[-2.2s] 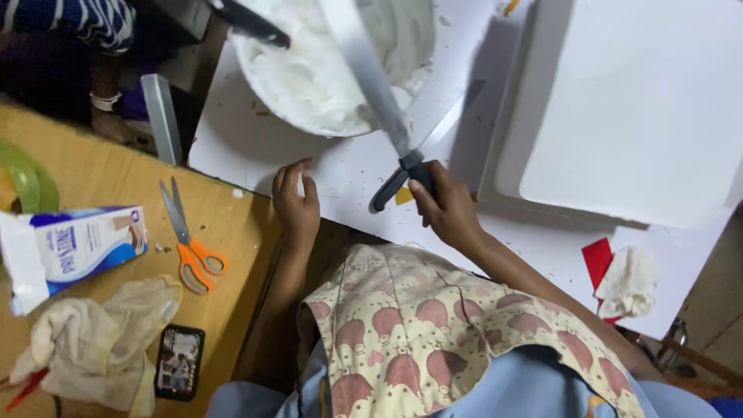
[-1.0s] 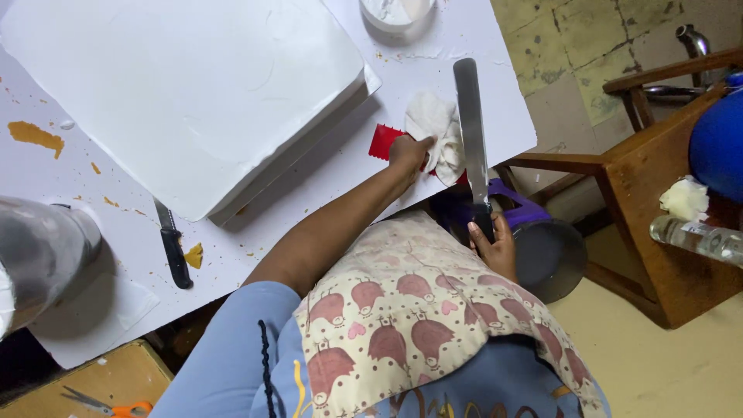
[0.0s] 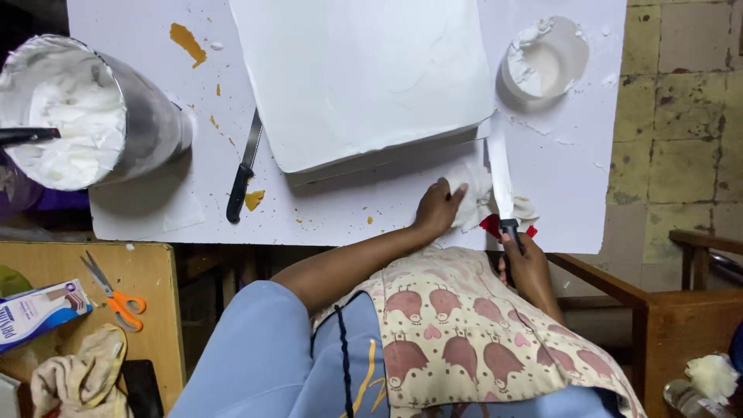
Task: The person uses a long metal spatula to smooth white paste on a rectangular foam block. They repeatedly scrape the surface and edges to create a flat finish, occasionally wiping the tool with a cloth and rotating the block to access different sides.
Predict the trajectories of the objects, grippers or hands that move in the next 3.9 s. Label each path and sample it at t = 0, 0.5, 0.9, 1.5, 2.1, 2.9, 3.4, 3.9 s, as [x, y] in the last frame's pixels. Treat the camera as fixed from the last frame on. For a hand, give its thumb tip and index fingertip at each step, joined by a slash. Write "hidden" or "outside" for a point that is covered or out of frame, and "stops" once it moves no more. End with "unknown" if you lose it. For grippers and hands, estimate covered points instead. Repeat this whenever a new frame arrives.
long metal spatula with black handle: [502, 186] [486, 196] [474, 185] [529, 257] [618, 236] [488, 129] [492, 104] [481, 35]
white frosted rectangular block: [362, 52] [362, 52] [362, 52] [362, 52] [362, 52] [359, 42] [371, 31] [353, 10]
white wiping cloth: [478, 197] [470, 209] [493, 209] [484, 205] [413, 206] stops
left hand: [466, 193]/[454, 203] [462, 200]/[467, 199] [496, 208]/[484, 203] [482, 190]/[468, 178] [363, 196]/[359, 192] [261, 186]/[258, 153] [260, 134]/[237, 109] [202, 129]/[245, 122]
right hand: [507, 235]/[499, 244] [496, 235]/[494, 245] [488, 239]/[487, 246] [570, 315]/[569, 316] [544, 294]/[551, 274] [457, 217]/[454, 210] [460, 199]/[471, 181] [472, 122]/[489, 92]

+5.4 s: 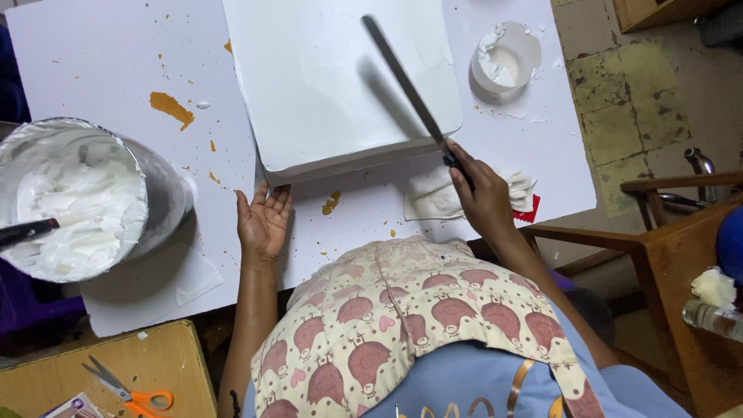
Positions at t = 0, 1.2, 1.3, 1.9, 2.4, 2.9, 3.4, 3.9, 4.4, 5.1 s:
long metal spatula with black handle: [418, 104] [428, 78] [412, 81] [458, 80] [446, 76] [328, 125] [380, 117] [198, 212] [212, 226] [502, 201]
white frosted rectangular block: [342, 64] [338, 70] [337, 70] [328, 61] [329, 61] [333, 68] [323, 56] [336, 79] stops
white wiping cloth: [447, 195] [447, 195] [447, 195] [447, 195] [447, 195] [447, 195] [447, 195] [447, 195] [447, 195] [498, 191]
left hand: [235, 192]/[267, 181] [247, 193]/[275, 186] [248, 193]/[275, 187] [260, 198]/[288, 194] [266, 196]/[294, 194] [293, 202]/[314, 199] [259, 184]/[286, 179] [246, 211]/[280, 195] [317, 244]/[325, 234] [423, 197]/[417, 198]
right hand: [452, 169]/[450, 141] [446, 139]/[449, 114] [435, 143]/[437, 117] [467, 146]/[471, 120] [460, 139]/[462, 116] [382, 176]/[375, 154] [421, 179]/[396, 165] [268, 235]/[247, 214] [295, 239]/[267, 229] [499, 250]/[494, 242]

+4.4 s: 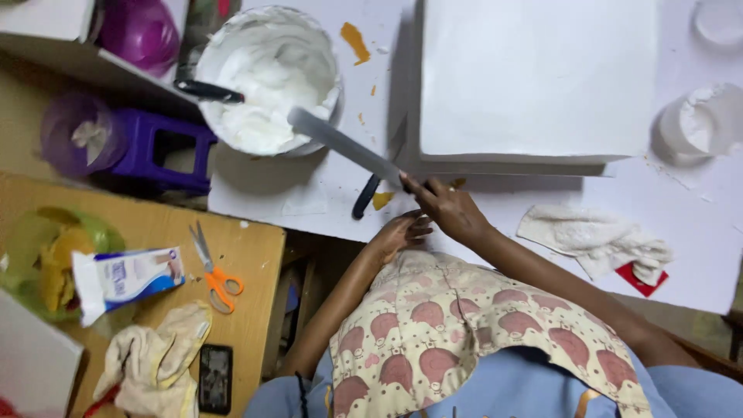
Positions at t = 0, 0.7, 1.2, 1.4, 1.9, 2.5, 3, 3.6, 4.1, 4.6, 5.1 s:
long metal spatula with black handle: [360, 156] [631, 258] [597, 263] [615, 296] outside [705, 139] outside [718, 101] outside [681, 85] [655, 88]
white frosted rectangular block: [536, 58] [536, 58] [536, 58] [536, 58] [514, 66] [510, 57] [474, 68] [472, 63] [511, 67] [505, 72] [505, 71]
white wiping cloth: [592, 242] [572, 224] [586, 235] [586, 233] [580, 224] stops
left hand: [420, 216]/[426, 211] [539, 219]/[533, 217] [579, 253]/[581, 244] [572, 232]/[574, 223] [450, 217]/[446, 211] [445, 175]/[448, 174] [384, 126]/[416, 128] [357, 145]/[389, 143] [368, 144]/[394, 144] [372, 142]/[395, 145] [374, 145]/[395, 148]
right hand: [421, 200]/[405, 179] [605, 305]/[600, 295] [602, 287]/[581, 290] [629, 324]/[613, 335] [739, 357]/[736, 322] [657, 207]/[688, 188] [693, 197]/[722, 172] [660, 162]/[642, 161] [685, 160]/[712, 139] [661, 150]/[682, 130] [644, 145]/[662, 125]

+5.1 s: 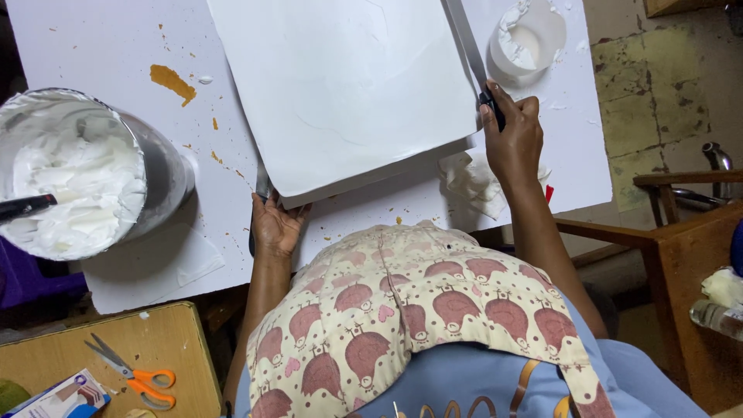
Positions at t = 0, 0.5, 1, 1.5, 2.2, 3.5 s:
long metal spatula with black handle: [471, 52] [425, 74] [478, 70] [475, 73] [383, 116] [472, 101]
white frosted rectangular block: [346, 72] [344, 77] [335, 76] [333, 77] [335, 77] [317, 69]
left hand: [252, 191]/[279, 182] [252, 189]/[280, 180] [262, 191]/[289, 184] [270, 191]/[297, 185] [278, 193]/[305, 187] [284, 185]/[304, 187]
right hand: [485, 107]/[492, 83] [458, 139]/[459, 114] [489, 157]/[497, 129] [490, 148]/[492, 123] [428, 182]/[422, 159] [481, 177]/[485, 149]

